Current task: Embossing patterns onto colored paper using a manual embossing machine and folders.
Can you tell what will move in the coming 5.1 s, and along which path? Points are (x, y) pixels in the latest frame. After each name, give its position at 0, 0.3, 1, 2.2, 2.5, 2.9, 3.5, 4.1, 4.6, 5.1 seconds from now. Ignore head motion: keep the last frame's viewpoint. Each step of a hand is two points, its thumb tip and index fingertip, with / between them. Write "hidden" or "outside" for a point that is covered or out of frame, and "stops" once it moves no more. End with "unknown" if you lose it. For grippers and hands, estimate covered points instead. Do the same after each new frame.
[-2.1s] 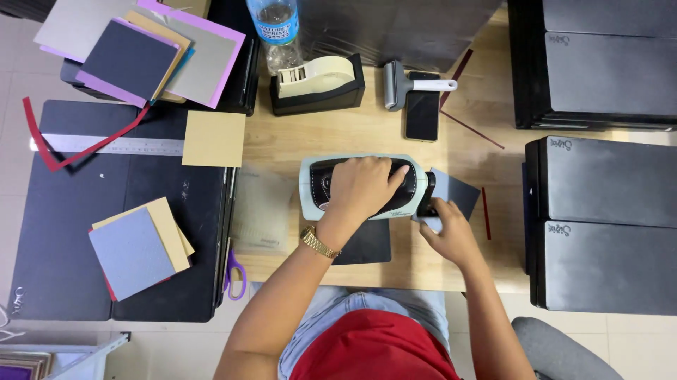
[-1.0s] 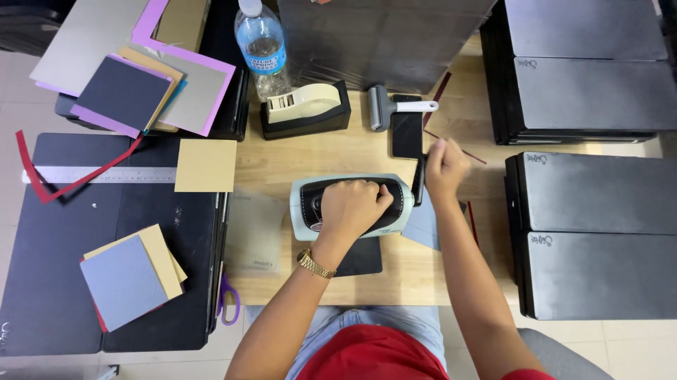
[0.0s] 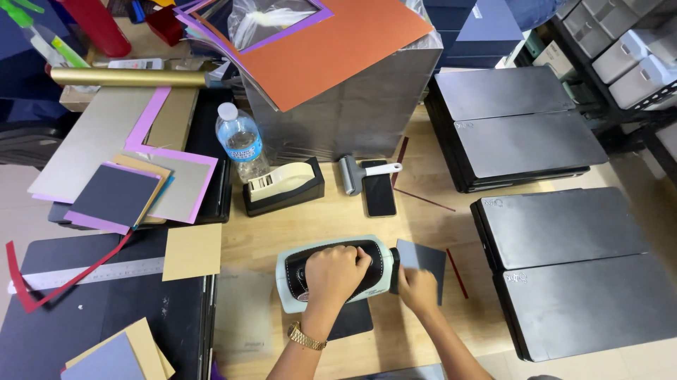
black cutting plate: (351, 318) (352, 319) (351, 315) (356, 316) (331, 242) (333, 243) (334, 244) (332, 240) stops
right hand: (401, 265)/(409, 284) (417, 212)/(413, 235) (404, 203)/(403, 223) (417, 219)/(417, 242) (401, 274)/(400, 284) (412, 211)/(413, 236) (430, 234)/(427, 260) (434, 276)/(433, 300) (398, 254)/(402, 272) (415, 212)/(413, 235)

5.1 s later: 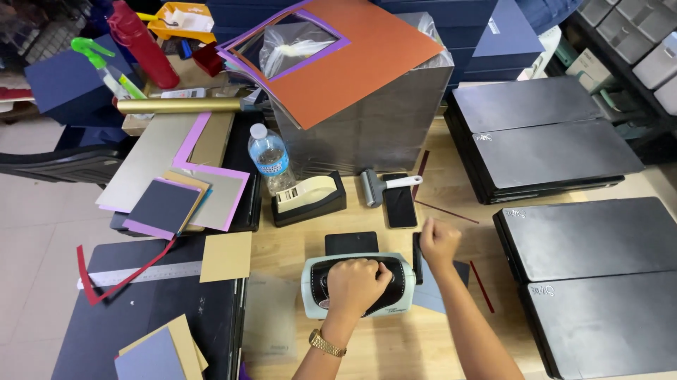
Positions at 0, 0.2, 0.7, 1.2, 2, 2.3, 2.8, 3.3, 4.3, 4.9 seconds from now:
right hand: (432, 221)/(432, 244) (416, 255)/(423, 273) (448, 240)/(445, 263) (433, 298)/(438, 321) (421, 272)/(427, 291) (453, 291)/(450, 312) (439, 227)/(446, 253) (417, 257)/(424, 272) (417, 240)/(420, 254) (436, 230)/(441, 252)

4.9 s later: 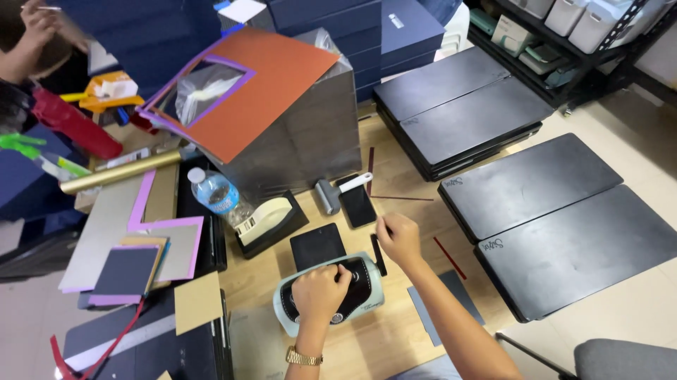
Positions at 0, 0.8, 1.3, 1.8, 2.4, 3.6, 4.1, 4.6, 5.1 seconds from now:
mint and black embossing machine: (329, 293) (323, 291) (319, 293) (318, 290) (320, 294) (334, 296) (324, 312) (326, 317) (316, 290)
black cutting plate: (317, 246) (315, 241) (315, 243) (315, 241) (316, 240) (328, 242) (324, 246) (353, 214) (431, 251)
left hand: (337, 268)/(331, 289) (337, 266)/(333, 284) (339, 265)/(335, 282) (338, 264)/(336, 280) (339, 264)/(334, 283) (353, 268)/(345, 282) (352, 275)/(345, 291) (364, 298)/(356, 315) (341, 243)/(333, 263)
right hand: (381, 220)/(392, 239) (374, 213)/(385, 230) (408, 276)/(409, 283) (404, 293)/(402, 298) (397, 284)/(411, 292) (395, 261)/(397, 267) (340, 246)/(339, 248) (367, 218)/(369, 203) (449, 255)/(442, 229)

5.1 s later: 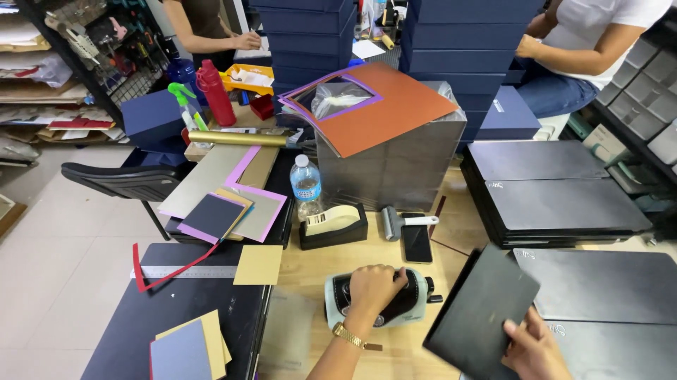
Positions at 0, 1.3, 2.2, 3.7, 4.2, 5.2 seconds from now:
mint and black embossing machine: (376, 299) (372, 279) stops
black cutting plate: (482, 313) (363, 360) (431, 349) (413, 304) stops
black cutting plate: (455, 298) (388, 355) (350, 336) stops
translucent embossing folder: hidden hidden (365, 363) (348, 370) (356, 369) (403, 340)
blue-gray embossed paper square: hidden hidden (364, 358) (346, 363) (353, 355) (379, 369)
left hand: (403, 268)/(387, 284) (348, 352)/(330, 344) (366, 370)/(345, 357) (315, 376)/(362, 359) (324, 379)/(353, 369) (367, 372)/(359, 373)
right hand: (506, 323)/(503, 295) (384, 304)/(374, 290) (448, 352)/(457, 337) outside/(355, 370) outside/(371, 352) (413, 343)/(412, 334)

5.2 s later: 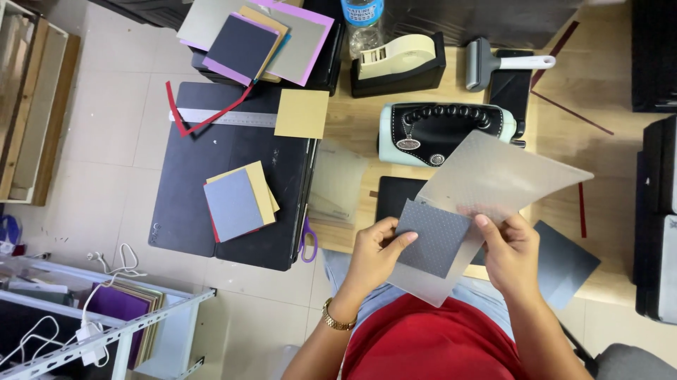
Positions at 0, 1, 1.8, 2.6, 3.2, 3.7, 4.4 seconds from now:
translucent embossing folder: (465, 211) (512, 197) (442, 251) (439, 245) (439, 246) (452, 248) (453, 248)
blue-gray embossed paper square: (432, 239) (225, 198) stops
dark glossy paper square: (560, 264) (560, 264) (538, 262) (548, 228) (561, 170) stops
gray paper square: hidden hidden hidden hidden (520, 248) (462, 206) (460, 205)
left hand: (416, 236)/(408, 235) (265, 198)/(232, 182) (429, 296)/(417, 219) (422, 260)/(421, 228) (406, 219)/(427, 216) (435, 234)/(446, 233) (433, 222)/(453, 232)
right hand: (478, 216)/(479, 207) (527, 204)/(529, 204) (529, 271)/(570, 236) (576, 218)/(576, 208) (569, 245)/(579, 234) (481, 177)/(498, 155) (456, 222)/(465, 214)

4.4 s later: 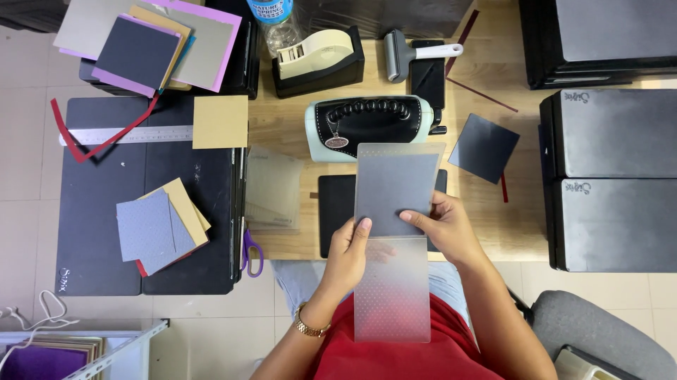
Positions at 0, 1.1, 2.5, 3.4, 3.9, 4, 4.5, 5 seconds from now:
black cutting plate: (438, 190) (438, 190) (438, 190) (405, 189) (414, 213) (410, 216) (367, 224) (355, 231)
black cutting plate: (342, 212) (342, 212) (342, 212) (346, 206) (368, 218) (367, 219) (359, 204) (364, 190)
translucent embossing folder: (394, 239) (400, 288) (418, 214) (355, 217) (372, 225) (371, 225) (358, 212) hidden
gray paper square: (395, 195) (402, 274) (418, 214) (355, 217) (372, 225) (371, 225) (358, 212) hidden
left hand: (371, 217)/(391, 223) (354, 238)/(373, 246) (368, 242)/(325, 206) (361, 235)/(350, 209) (372, 243)/(366, 215) (371, 243)/(366, 215) (360, 243)/(362, 215) (377, 226)/(349, 210)
right hand: (393, 212)/(401, 203) (420, 263)/(406, 255) (428, 221)/(434, 211) (418, 232)/(457, 196) (433, 239)/(477, 217) (438, 233)/(461, 221) (404, 234)/(427, 211) (393, 242)/(414, 217)

